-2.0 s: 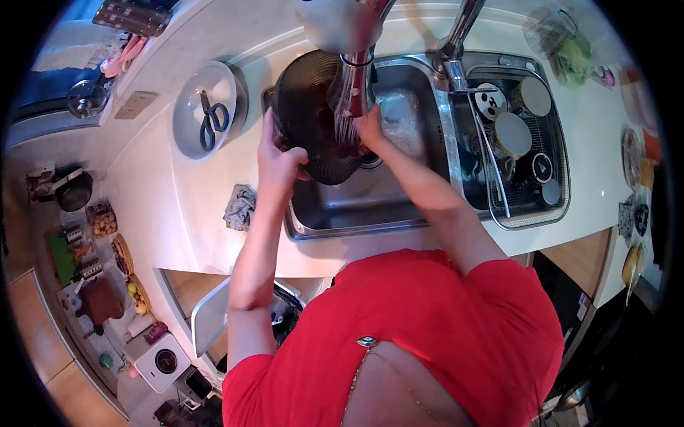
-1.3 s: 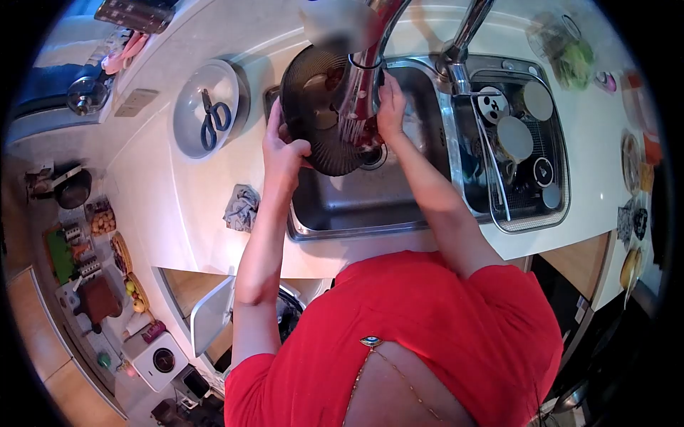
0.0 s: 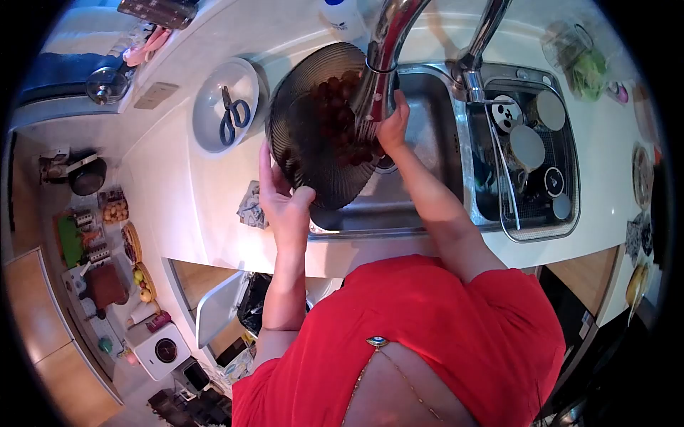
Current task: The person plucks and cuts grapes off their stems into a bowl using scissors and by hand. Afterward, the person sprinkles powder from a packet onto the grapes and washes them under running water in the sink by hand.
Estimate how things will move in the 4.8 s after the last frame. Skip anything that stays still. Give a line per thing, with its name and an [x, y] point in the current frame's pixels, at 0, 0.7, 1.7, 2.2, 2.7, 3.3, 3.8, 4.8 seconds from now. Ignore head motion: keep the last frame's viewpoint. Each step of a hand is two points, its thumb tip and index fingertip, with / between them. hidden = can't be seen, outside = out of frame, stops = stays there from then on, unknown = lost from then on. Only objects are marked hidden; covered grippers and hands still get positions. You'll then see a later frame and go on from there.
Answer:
dark ribbed glass bowl: [329, 126] [373, 160] [336, 115] [337, 126] [354, 132] [357, 131] [359, 129] [377, 169]
red grapes: [344, 117] [397, 165] [327, 98] [331, 105] [348, 111] [351, 111] [354, 113] [375, 174]
left hand: [307, 192]/[271, 142] [346, 205]/[336, 170] [304, 165]/[300, 137] [313, 173]/[300, 142] [330, 178]/[323, 146] [332, 178]/[325, 147] [332, 178]/[322, 149] [357, 214]/[345, 179]
right hand: [390, 94]/[380, 84] [362, 186]/[351, 163] [392, 163]/[386, 156] [378, 170]/[373, 164] [386, 174]/[381, 168] [394, 172]/[390, 167] [392, 169]/[389, 165] [382, 172]/[370, 144]

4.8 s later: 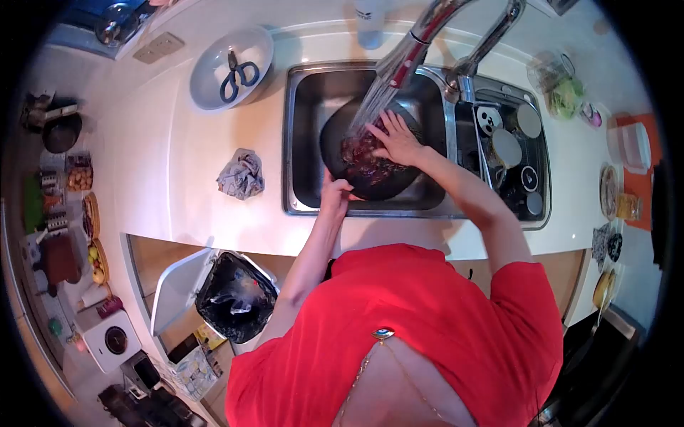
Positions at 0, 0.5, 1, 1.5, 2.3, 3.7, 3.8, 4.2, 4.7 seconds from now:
dark ribbed glass bowl: [372, 148] [366, 142] [366, 140] [376, 135] [361, 123] [352, 139] [353, 137] [360, 128] [372, 140]
red grapes: [367, 156] [380, 136] [358, 163] [385, 145] [377, 139] [359, 146] [359, 142] [381, 140] [381, 137]
left hand: [348, 189]/[338, 156] [345, 185]/[334, 152] [343, 186]/[333, 153] [349, 169]/[337, 134] [336, 163]/[319, 121] [348, 158]/[327, 111] [349, 158]/[326, 109] [337, 163]/[319, 126] [354, 183]/[343, 153]
right hand: [373, 154]/[366, 126] [349, 169]/[335, 142] [374, 174]/[354, 151] [401, 128]/[398, 107] [372, 124]/[382, 94] [367, 132]/[376, 113] [367, 131]/[376, 113] [347, 132]/[349, 110] [359, 185]/[342, 162]

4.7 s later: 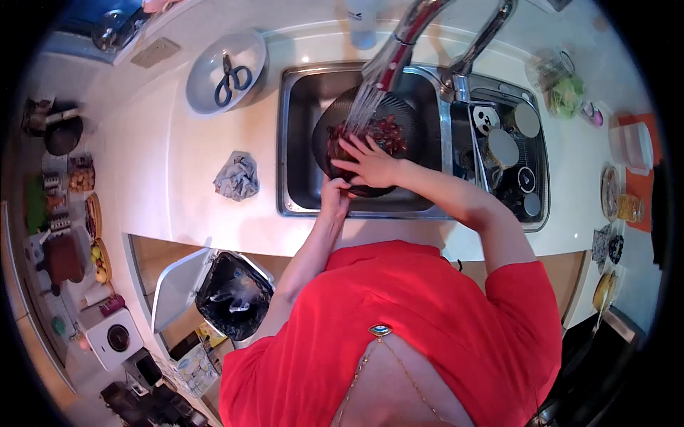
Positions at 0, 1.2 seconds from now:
dark ribbed glass bowl: [364, 142] [348, 93]
red grapes: [374, 139] [338, 103]
left hand: [346, 185]/[336, 154] [309, 126]/[306, 93]
right hand: [352, 186]/[335, 164] [350, 119]/[331, 93]

